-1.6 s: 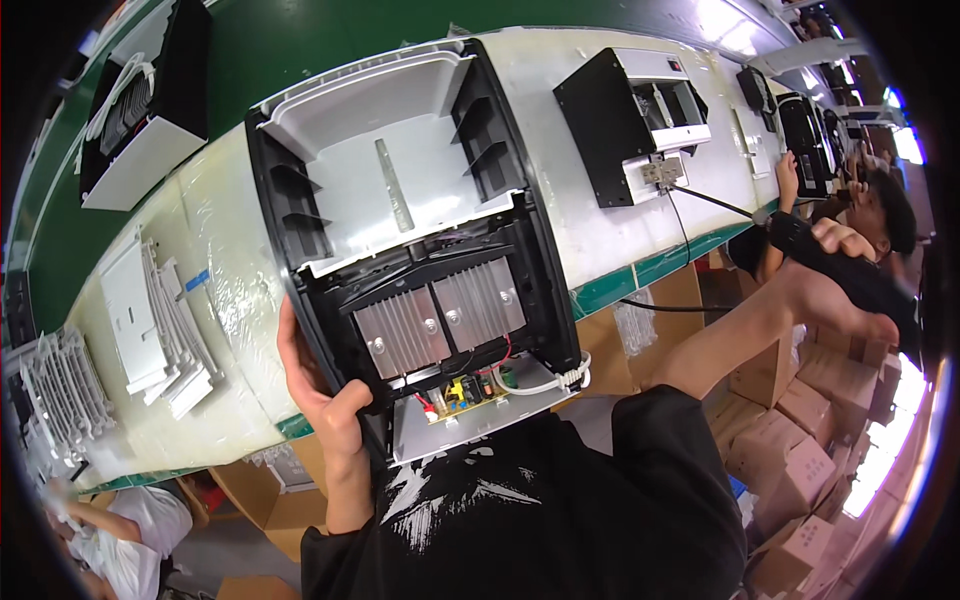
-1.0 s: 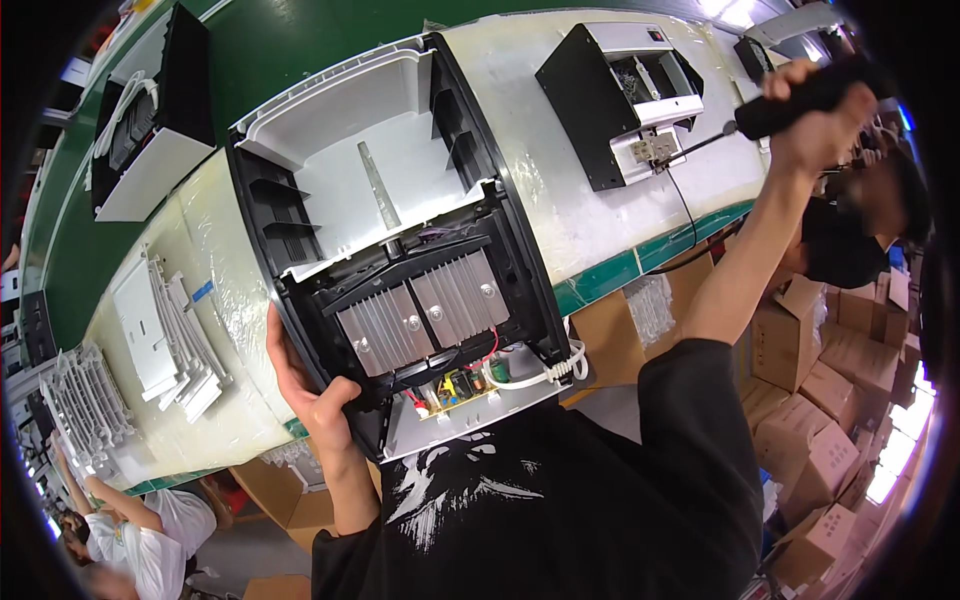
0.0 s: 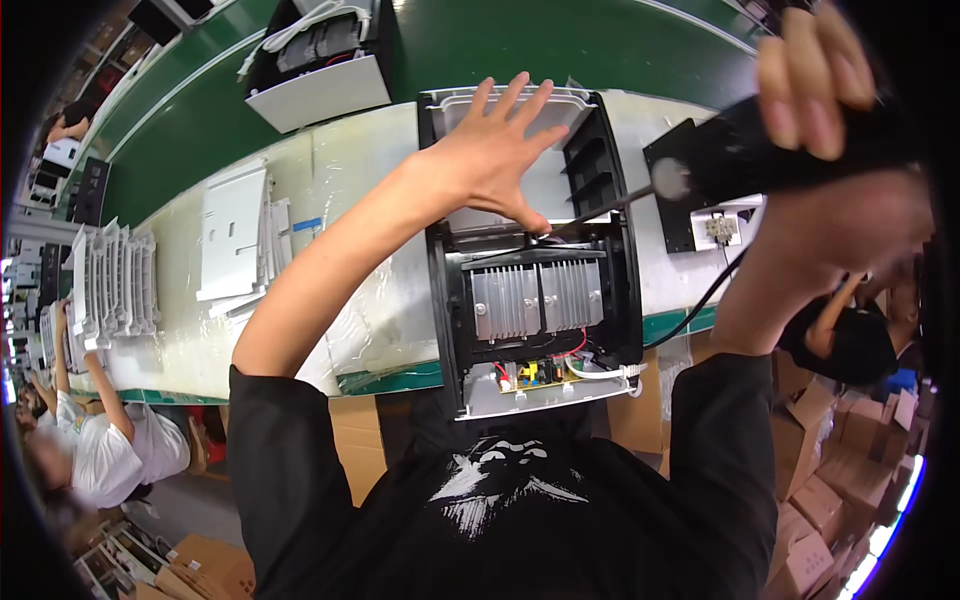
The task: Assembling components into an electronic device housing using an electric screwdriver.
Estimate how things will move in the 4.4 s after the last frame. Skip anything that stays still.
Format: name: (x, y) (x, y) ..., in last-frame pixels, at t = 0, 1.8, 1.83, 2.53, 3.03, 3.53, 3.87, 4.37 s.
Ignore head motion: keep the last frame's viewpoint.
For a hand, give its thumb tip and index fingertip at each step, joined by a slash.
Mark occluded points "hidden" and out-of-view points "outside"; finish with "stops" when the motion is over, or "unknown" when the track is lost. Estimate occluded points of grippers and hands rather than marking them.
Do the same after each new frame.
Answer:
black and white device housing: (528, 247) (528, 224) (527, 225) (536, 227) (520, 246) (515, 233) (531, 241) (538, 261)
black electric screwdriver: (773, 150) (312, 119) (306, 125) (330, 146) (312, 124) (825, 225) (854, 365) (840, 322)
left hand: (546, 230)/(561, 125) (518, 223)/(528, 154) (519, 223)/(529, 155) (464, 131)/(456, 91) (403, 295)/(385, 254) (400, 228)/(441, 167) (475, 132)/(530, 128) (602, 200)/(610, 198)

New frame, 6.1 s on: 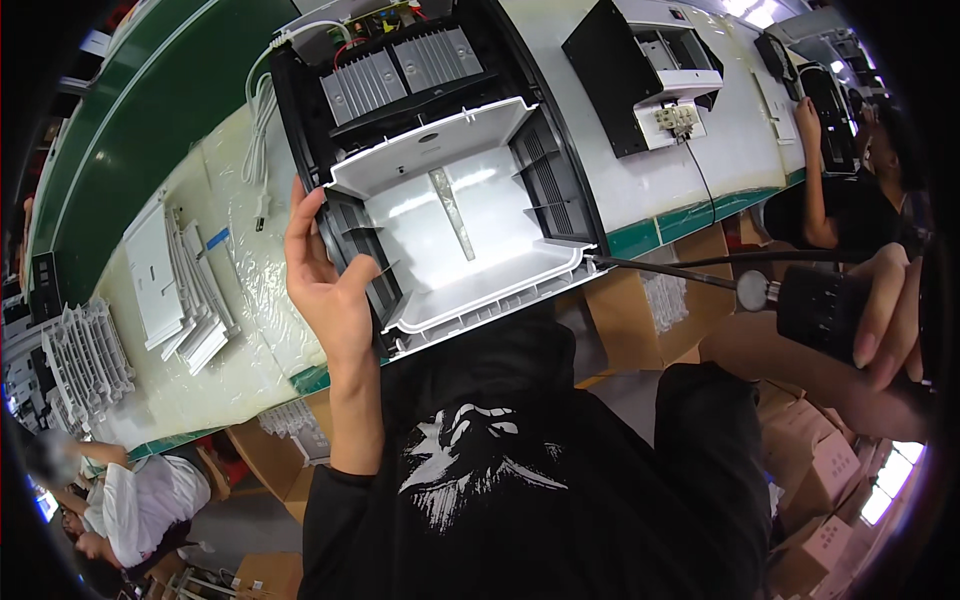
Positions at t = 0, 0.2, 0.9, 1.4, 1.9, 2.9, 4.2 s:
black and white device housing: (427, 162) (433, 163) (432, 169) (432, 172) (432, 167) (447, 160) (426, 170)
black electric screwdriver: (847, 315) (812, 292) (765, 309) (750, 306) (744, 321) (845, 212) (808, 469)
left hand: (368, 262)/(324, 190) (366, 264)/(325, 192) (358, 276)/(319, 204) (362, 273)/(323, 202) (366, 268)/(328, 201) (392, 287)/(351, 238) (384, 238)/(398, 245)

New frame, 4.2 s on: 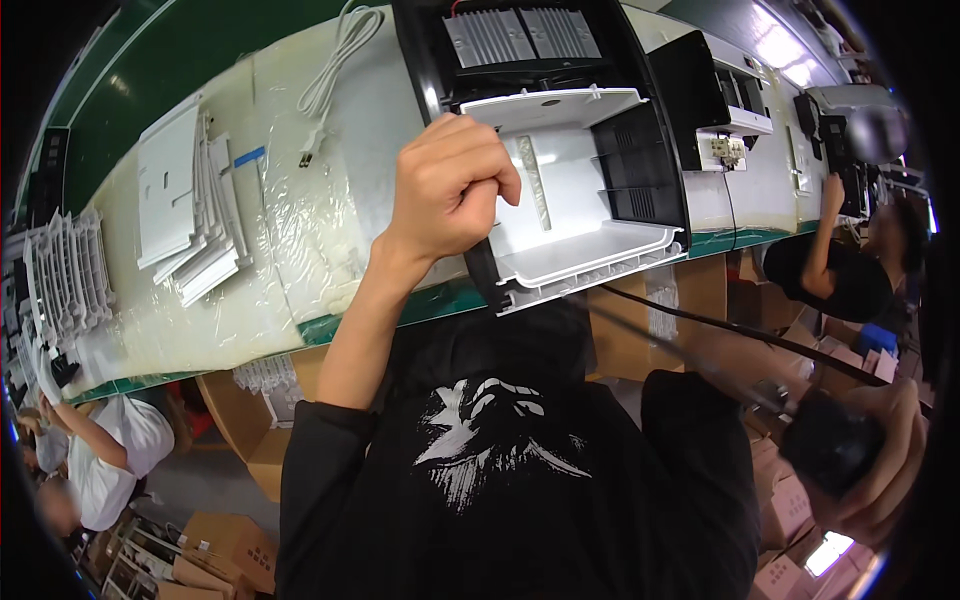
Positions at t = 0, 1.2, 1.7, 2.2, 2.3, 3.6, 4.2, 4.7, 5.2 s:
black and white device housing: (543, 127) (556, 143) (560, 134) (573, 132) (570, 132) (495, 143) (496, 139) (513, 94) hidden
black electric screwdriver: (833, 442) (634, 325) (563, 330) (527, 321) (533, 328) (750, 178) (756, 168) stops
left hand: (477, 182)/(494, 192) (481, 191)/(506, 198) (488, 193)/(513, 201) (499, 193)/(516, 204) (496, 191)/(514, 203) (431, 214)/(453, 222) (338, 123)/(313, 84) (389, 107)/(407, 110) outside

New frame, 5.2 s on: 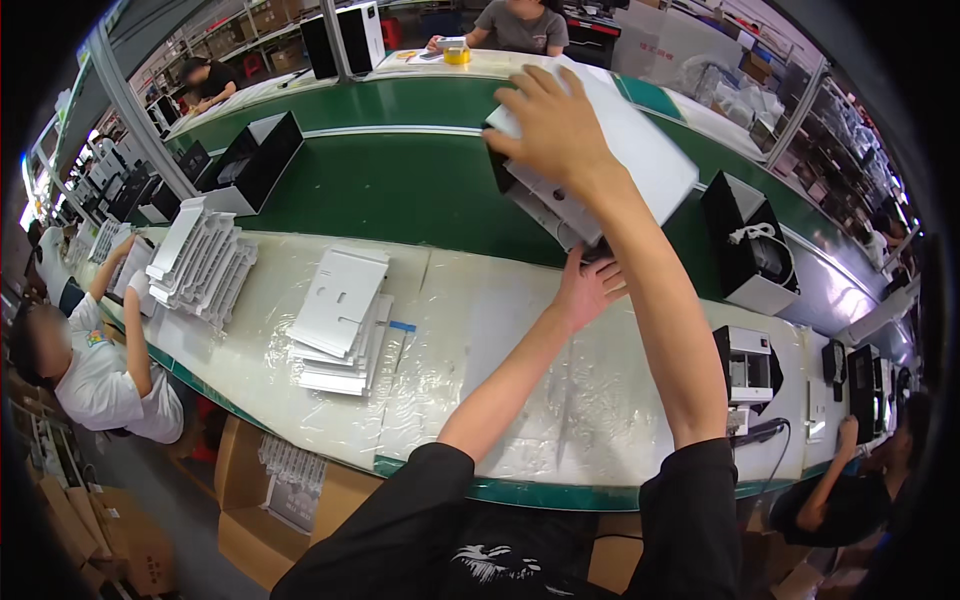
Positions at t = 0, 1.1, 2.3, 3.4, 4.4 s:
black and white device housing: (600, 157) (617, 170) stops
left hand: (573, 236)/(616, 240) (545, 313)/(545, 310) (549, 330)/(549, 324) (553, 331)/(550, 329) (541, 328)/(540, 325)
right hand: (493, 134)/(508, 103) (547, 325)/(544, 322) (557, 325)/(559, 318) (559, 323)/(561, 316) (550, 322)/(550, 316)

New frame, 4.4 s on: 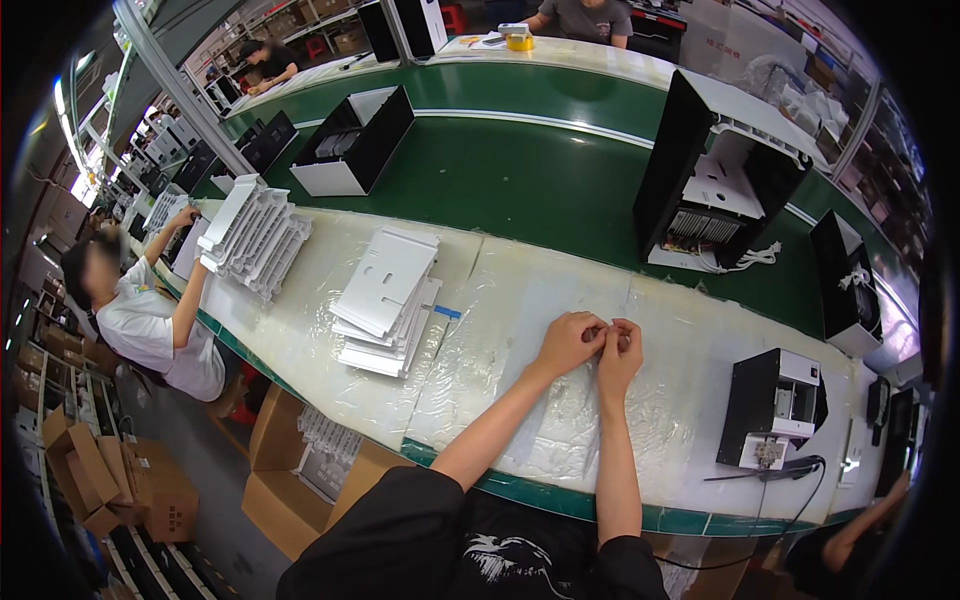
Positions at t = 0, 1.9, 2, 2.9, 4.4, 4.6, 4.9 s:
left hand: (604, 334)/(602, 330) (577, 326)/(575, 322) stops
right hand: (613, 328)/(614, 322) (584, 319)/(587, 315) stops

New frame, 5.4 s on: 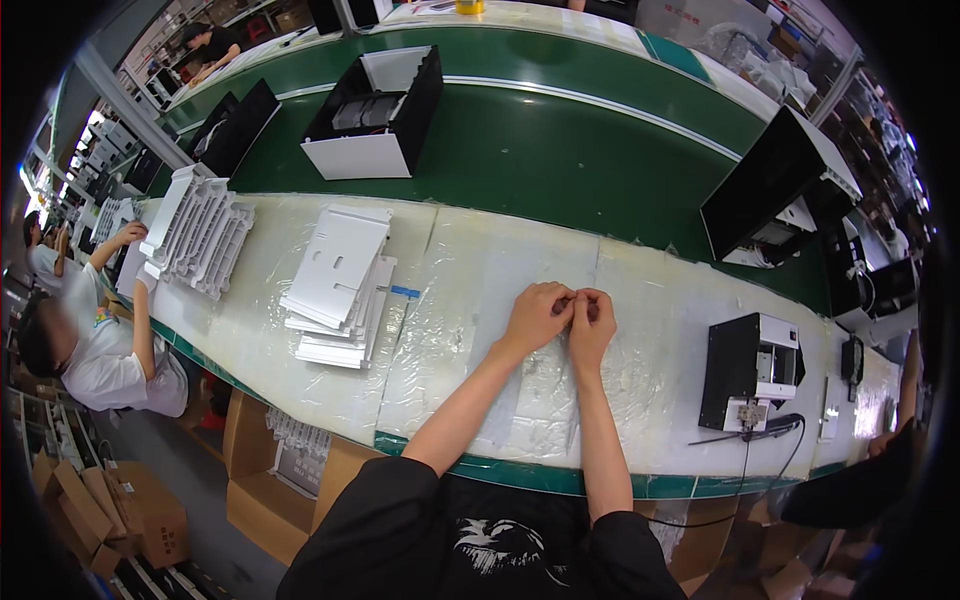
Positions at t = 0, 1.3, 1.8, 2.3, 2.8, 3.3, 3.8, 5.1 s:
black and white device housing: (374, 115) (374, 115) (374, 115) (411, 107) (454, 113) (500, 208) (523, 325) (513, 353)
white power cord: hidden hidden hidden hidden (486, 110) (557, 192) (563, 319) (596, 316)

